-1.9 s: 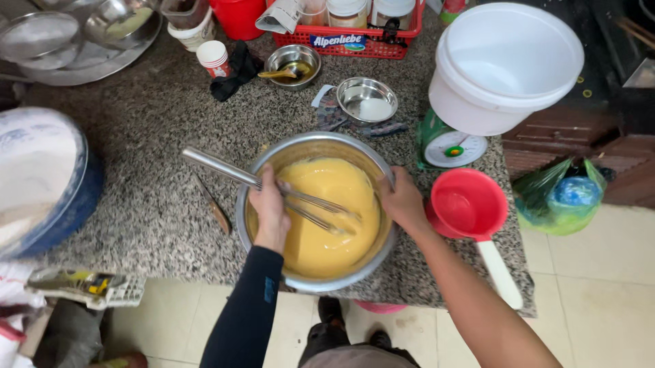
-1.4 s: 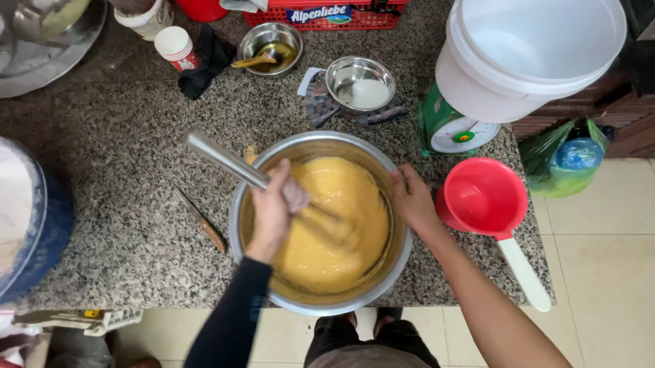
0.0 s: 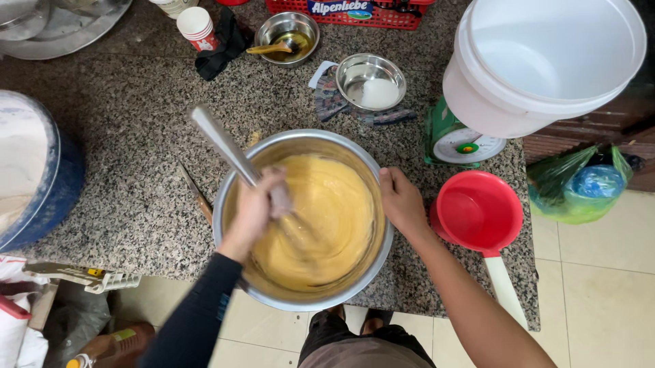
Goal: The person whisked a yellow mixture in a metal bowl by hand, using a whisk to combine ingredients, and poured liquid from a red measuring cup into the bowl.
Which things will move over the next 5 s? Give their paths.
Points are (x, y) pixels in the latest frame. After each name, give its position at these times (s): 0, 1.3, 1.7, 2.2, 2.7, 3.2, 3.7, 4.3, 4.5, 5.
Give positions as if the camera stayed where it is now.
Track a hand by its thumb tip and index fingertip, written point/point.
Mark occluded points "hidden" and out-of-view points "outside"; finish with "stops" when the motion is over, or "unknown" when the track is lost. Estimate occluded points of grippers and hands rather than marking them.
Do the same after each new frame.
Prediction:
metal whisk: (262, 188) (219, 146) (223, 146) (229, 140) (270, 181) (243, 181) (237, 200) (234, 146) (270, 193) (238, 150)
left hand: (278, 174)/(281, 178) (230, 123)/(236, 141) (237, 121)/(238, 142) (228, 114)/(239, 133) (279, 155)/(284, 178) (254, 157)/(255, 176) (247, 169)/(245, 191) (246, 123)/(252, 136) (292, 179)/(283, 186) (255, 133)/(259, 148)
right hand: (383, 170)/(384, 180) (384, 168)/(382, 175) (384, 168)/(384, 178) (380, 164)/(378, 169) (377, 165)/(375, 166) (376, 171)/(376, 187) stops

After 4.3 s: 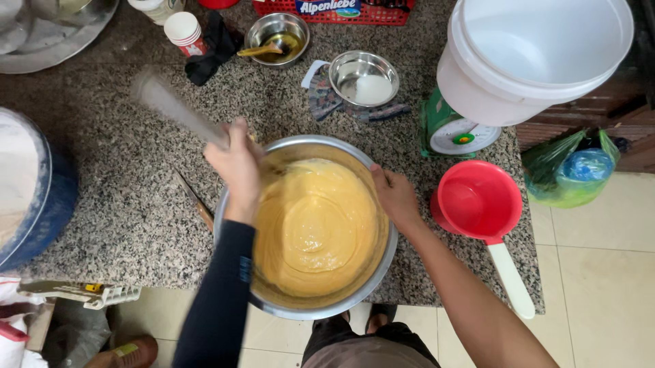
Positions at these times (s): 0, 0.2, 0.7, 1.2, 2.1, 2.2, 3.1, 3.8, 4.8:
metal whisk: (229, 145) (270, 191) (235, 148) (237, 160) (257, 190) (217, 164) (236, 176) (253, 191) (243, 197)
left hand: (239, 121)/(246, 134) (289, 176)/(281, 184) (249, 131)/(254, 147) (245, 137)/(254, 149) (277, 177)/(269, 183) (229, 144)/(237, 156) (252, 162)/(250, 173) (268, 173)/(259, 190) (248, 170)/(251, 194)

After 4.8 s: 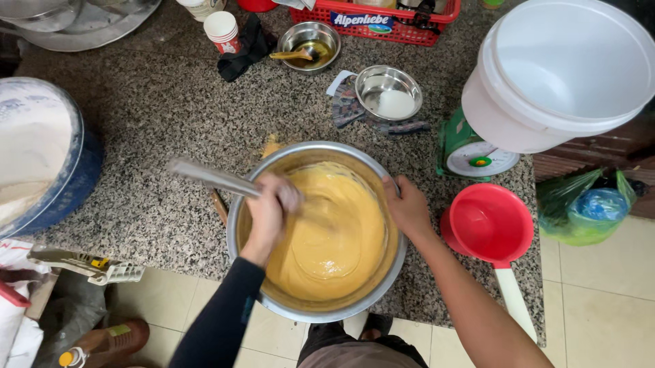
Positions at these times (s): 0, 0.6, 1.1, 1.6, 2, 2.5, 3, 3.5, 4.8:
metal whisk: (266, 194) (267, 188) (292, 191) (255, 153) (253, 146) (268, 180) (241, 175) (284, 183) (277, 175)
left hand: (274, 169)/(274, 191) (278, 167)/(278, 185) (310, 171)/(306, 181) (272, 139)/(272, 154) (271, 129)/(272, 145) (274, 158)/(282, 167) (247, 150)/(257, 170) (293, 164)/(296, 171) (291, 159)/(291, 173)
right hand: (384, 177)/(393, 191) (386, 178)/(393, 191) (392, 180)/(394, 188) (392, 176)/(392, 187) (393, 180)/(394, 192) (396, 180)/(398, 193) (396, 181)/(396, 192) (393, 181)/(391, 191) (401, 177)/(402, 186)

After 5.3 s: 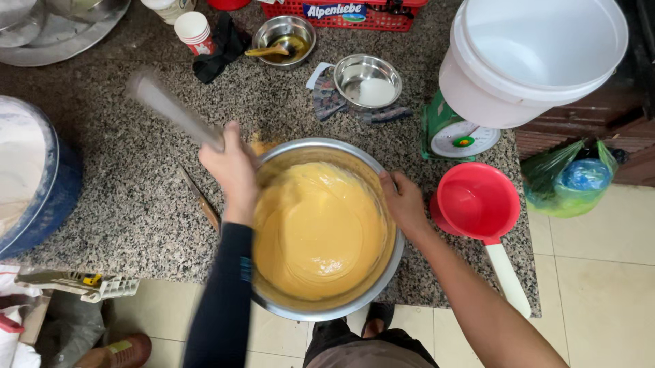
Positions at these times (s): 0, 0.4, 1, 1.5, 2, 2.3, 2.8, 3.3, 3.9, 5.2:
metal whisk: (227, 149) (233, 152) (256, 189) (216, 179) (245, 183) (269, 192) (234, 153) (242, 162) (270, 169) (232, 165)
left hand: (232, 127)/(239, 141) (240, 127)/(249, 142) (274, 172)/(270, 186) (232, 156)/(238, 171) (256, 160)/(259, 174) (286, 173)/(283, 183) (254, 139)/(255, 150) (252, 143)/(262, 159) (282, 158)/(282, 150) (246, 137)/(253, 156)
right hand: (382, 173)/(387, 188) (383, 179)/(387, 194) (369, 178)/(377, 183) (369, 178)/(381, 189) (369, 178)/(381, 187) (371, 178)/(379, 186) (379, 182)/(390, 187) (379, 171)/(389, 183) (385, 175)/(386, 187) (379, 172)/(378, 183)

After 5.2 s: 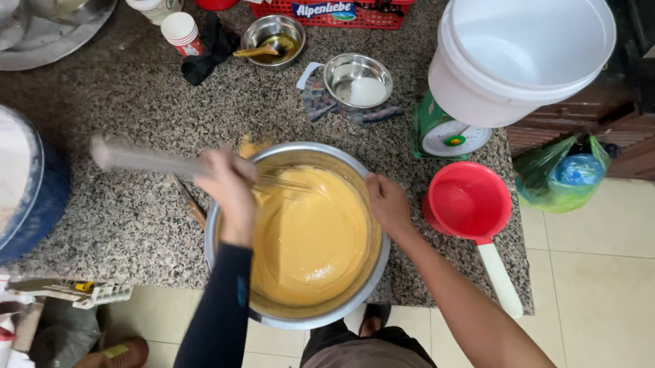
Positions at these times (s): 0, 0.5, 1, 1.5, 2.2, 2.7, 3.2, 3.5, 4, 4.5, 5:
metal whisk: (217, 172) (220, 199) (212, 165) (249, 186) (217, 159) (249, 205) (197, 183) (221, 178) (213, 157) (251, 189) (239, 193)
left hand: (230, 142)/(238, 161) (228, 178)/(231, 193) (224, 145)/(229, 162) (252, 160)/(254, 172) (230, 136)/(235, 151) (252, 174)/(256, 190) (208, 165)/(212, 178) (230, 157)/(236, 171) (225, 137)/(229, 151) (256, 162)/(258, 175) (252, 173)/(253, 184)
right hand: (368, 174)/(368, 185) (367, 174)/(369, 189) (366, 173)/(365, 183) (366, 174)/(367, 185) (362, 176)/(362, 188) (348, 179)/(361, 184) stops

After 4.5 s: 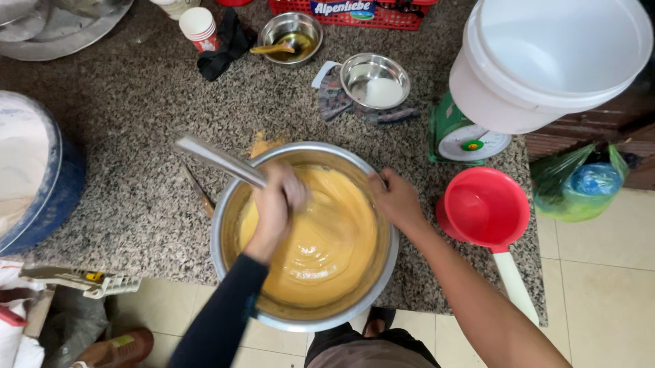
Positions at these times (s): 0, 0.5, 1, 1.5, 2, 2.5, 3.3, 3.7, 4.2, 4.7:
metal whisk: (272, 186) (260, 190) (213, 172) (265, 195) (261, 168) (289, 152) (284, 188) (274, 204) (279, 190) (262, 168)
left hand: (278, 160)/(280, 173) (273, 171)/(274, 182) (221, 153)/(223, 167) (284, 178)/(277, 196) (276, 150)/(275, 165) (307, 131)/(309, 135) (294, 171)/(289, 185) (284, 178)/(282, 200) (300, 173)/(288, 191) (278, 146)/(279, 160)
right hand: (370, 172)/(378, 183) (367, 177)/(384, 185) (372, 174)/(381, 182) (373, 174)/(377, 179) (374, 176)/(376, 182) (381, 172)/(377, 181) (387, 171)/(381, 187) (386, 170)/(379, 185) (389, 173)/(377, 184) (395, 174)/(391, 180)

